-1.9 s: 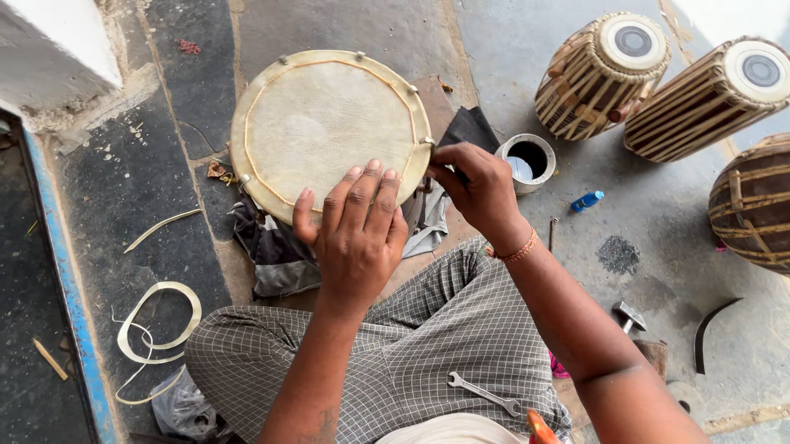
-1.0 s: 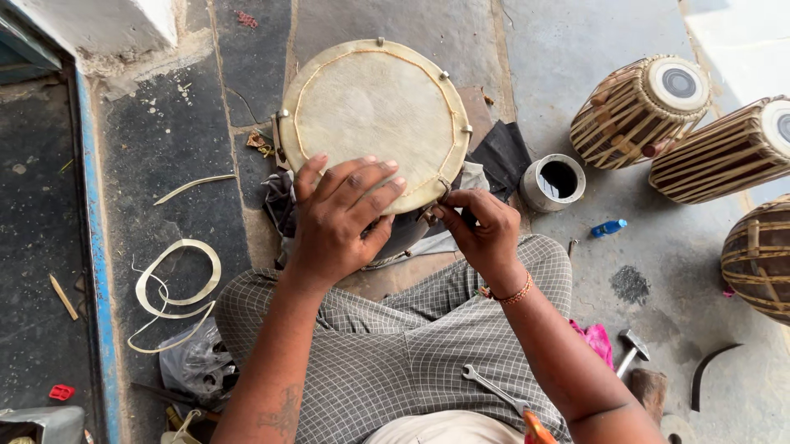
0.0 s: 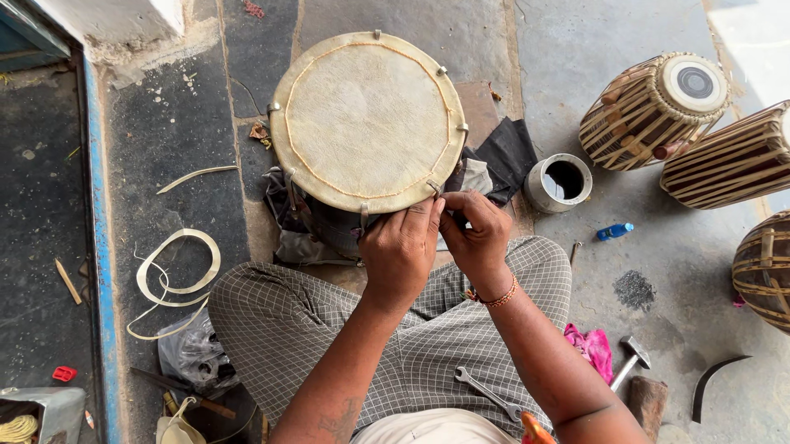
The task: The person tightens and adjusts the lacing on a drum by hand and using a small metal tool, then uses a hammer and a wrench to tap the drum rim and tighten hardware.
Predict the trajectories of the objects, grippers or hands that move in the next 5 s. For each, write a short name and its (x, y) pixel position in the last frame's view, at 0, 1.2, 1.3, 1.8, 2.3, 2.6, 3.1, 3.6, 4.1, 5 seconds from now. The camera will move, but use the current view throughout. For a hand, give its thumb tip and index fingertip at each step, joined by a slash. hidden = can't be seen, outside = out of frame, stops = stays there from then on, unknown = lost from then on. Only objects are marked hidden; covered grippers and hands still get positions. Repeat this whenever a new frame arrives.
black barrel drum with cream skin head: (368, 136) (428, 162) (432, 171) (362, 131) (356, 149) (353, 146) (354, 144) (351, 148) (266, 137) (481, 132)
steel hammer with wooden grip: (625, 369) (625, 369) (625, 369) (631, 350) (595, 248) (486, 242) (627, 155) (462, 215) (581, 266) (646, 362)
left hand: (442, 203)/(432, 187) (436, 196)/(427, 199) (435, 197)/(429, 198) (421, 195)/(412, 198) (435, 209)/(424, 193) (433, 208)/(423, 189) (435, 209)/(425, 190) (430, 214)/(422, 198) (358, 202)/(357, 203) (481, 213)/(444, 143)
right hand: (433, 206)/(442, 202) (581, 312)/(592, 313) (583, 313)/(590, 311) (606, 340)/(622, 347) (599, 258)/(594, 234) (528, 235)/(520, 188) (624, 182)/(616, 123) (499, 230)/(486, 195) (567, 262)/(564, 265) (538, 254)/(541, 240)

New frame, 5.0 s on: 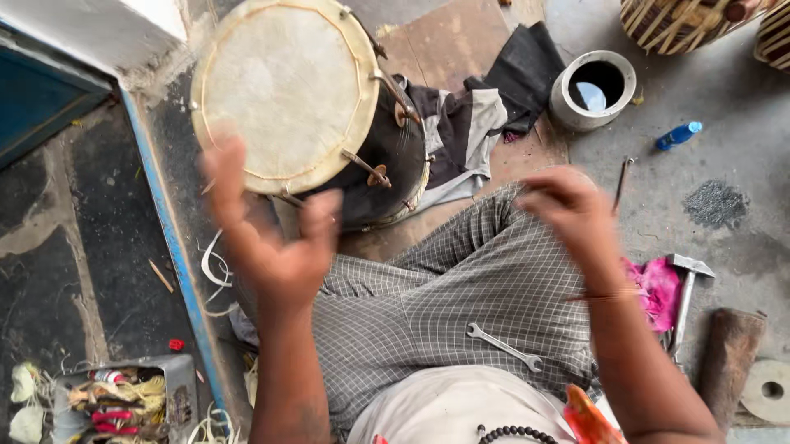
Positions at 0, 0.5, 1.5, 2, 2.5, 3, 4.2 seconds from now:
black barrel drum with cream skin head: (309, 111) (292, 110) (283, 106) (280, 109) (283, 106) (281, 105) (267, 124)
left hand: (353, 194)/(252, 141) (355, 172)/(351, 145) (352, 175)/(350, 147) (352, 171)/(348, 143) (351, 169)/(351, 145) (345, 172)/(345, 142) (321, 191)/(320, 166)
right hand: (526, 202)/(527, 185) (390, 199)/(400, 176) (387, 197)/(397, 158) (396, 185)/(397, 154) (439, 153)/(438, 142) (495, 116)/(494, 122) (499, 361)/(493, 348)

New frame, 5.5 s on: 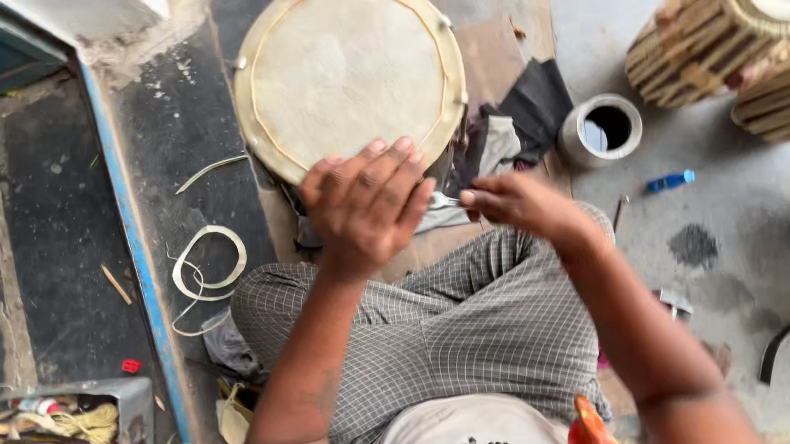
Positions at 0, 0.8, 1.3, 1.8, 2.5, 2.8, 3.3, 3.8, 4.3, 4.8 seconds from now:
black barrel drum with cream skin head: (351, 94) (336, 88) (336, 94) (335, 96) (335, 86) (330, 93) (328, 86) (332, 92) (331, 77) (331, 91)
small steel open-ended wrench: (462, 202) (399, 223) (368, 263) (426, 219) (421, 216) (371, 263) (393, 243) (416, 222) (407, 229) hidden
left hand: (432, 178)/(420, 161) (402, 178)/(394, 158) (401, 180)/(390, 162) (402, 186)/(392, 171) (404, 184)/(394, 171) (397, 179)/(386, 165) (400, 185)/(387, 170) (401, 181)/(388, 170) (406, 185)/(389, 173) (402, 178)/(386, 168)
right hand: (466, 191)/(471, 204) (405, 231)/(393, 234) (381, 248)/(372, 241) (440, 214)/(447, 236) (444, 222)/(451, 245) (382, 253)/(376, 260) (372, 235)/(357, 237) (431, 234)/(422, 245) (417, 240)/(414, 241) (373, 241)/(359, 242)

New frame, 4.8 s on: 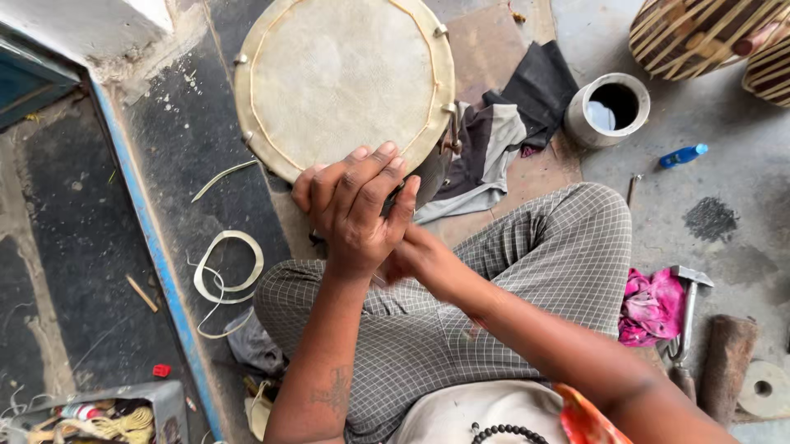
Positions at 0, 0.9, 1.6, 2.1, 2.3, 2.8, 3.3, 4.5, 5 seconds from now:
small steel open-ended wrench: hidden hidden hidden (434, 214) (409, 252) (411, 241) (501, 309) hidden (438, 231)
left hand: (418, 178)/(403, 169) (418, 185)/(400, 176) (412, 179)/(397, 170) (407, 166)/(393, 156) (402, 161)/(390, 153) (416, 188)/(402, 181) (384, 201)/(299, 134) (432, 178)/(394, 125) (414, 169)/(391, 130)
right hand: (390, 241)/(376, 243) (384, 230)/(369, 219) (380, 227)/(364, 225) (433, 215)/(434, 236) (404, 255)/(399, 260) (411, 241)/(400, 240) (497, 314)/(510, 321) (374, 224)/(364, 213) (435, 238)/(441, 254)

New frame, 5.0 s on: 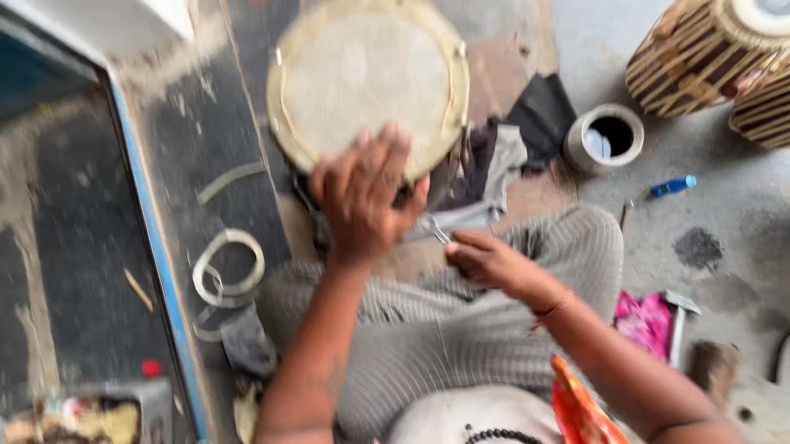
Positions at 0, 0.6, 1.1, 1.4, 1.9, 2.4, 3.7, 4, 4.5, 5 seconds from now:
black barrel drum with cream skin head: (370, 106) (375, 108) (375, 106) (377, 109) (374, 112) (378, 110) (370, 101) (369, 115) (359, 145) (359, 145)
small steel open-ended wrench: (446, 241) (383, 276) (430, 255) (437, 245) (448, 230) hidden (424, 239) (449, 230) (534, 305) (538, 315)
left hand: (427, 177)/(408, 139) (430, 188)/(414, 153) (424, 182)/(408, 149) (424, 185)/(408, 151) (427, 188)/(410, 150) (429, 183)/(408, 147) (429, 189)/(409, 153) (427, 190)/(405, 154) (385, 219)/(315, 155) (401, 209)/(307, 142)
right hand: (443, 246)/(448, 263) (394, 238)/(380, 241) (436, 265)/(429, 271) (390, 234)/(375, 235) (444, 239)/(454, 255) (388, 230)/(375, 229) (424, 245)/(418, 258) (451, 231)/(461, 243) (534, 307)/(530, 324) (538, 327)/(540, 336)

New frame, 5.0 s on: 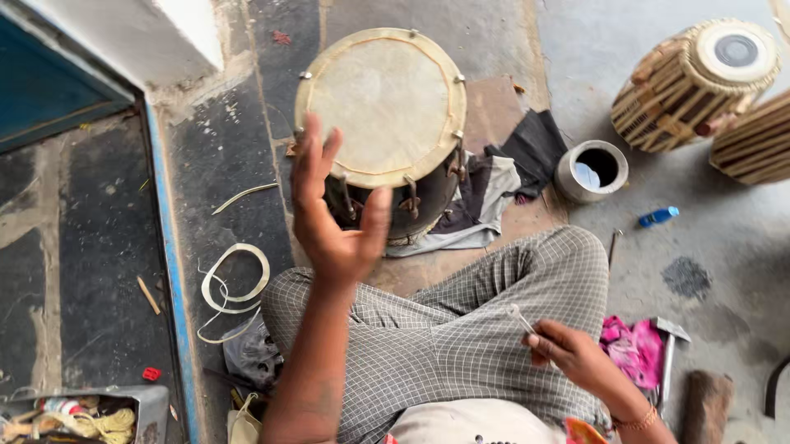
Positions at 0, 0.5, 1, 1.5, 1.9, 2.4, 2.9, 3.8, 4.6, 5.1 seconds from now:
black barrel drum with cream skin head: (383, 131) (383, 131) (383, 131) (383, 131) (372, 135) (392, 150) (392, 150) (378, 143) stops
small steel open-ended wrench: (531, 329) (521, 319) (528, 334) (505, 328) (491, 324) (481, 321) (469, 317) (418, 267) (423, 263) hidden
left hand: (408, 198)/(335, 133) (401, 188)/(326, 115) (359, 196)/(325, 138) (397, 182)/(348, 128) (393, 187)/(407, 140) (395, 212)/(369, 135) (428, 220)/(367, 148) (405, 210)/(361, 155) (413, 212)/(370, 157) (412, 208)/(368, 153)
right hand: (531, 340)/(533, 350) (524, 328)/(521, 330) (528, 341)/(529, 349) (502, 337)/(514, 345) (495, 334)/(502, 339) (477, 327)/(477, 333) (460, 326)/(472, 337) (426, 262)/(418, 280) (426, 261)/(418, 272) (371, 259)/(358, 265)

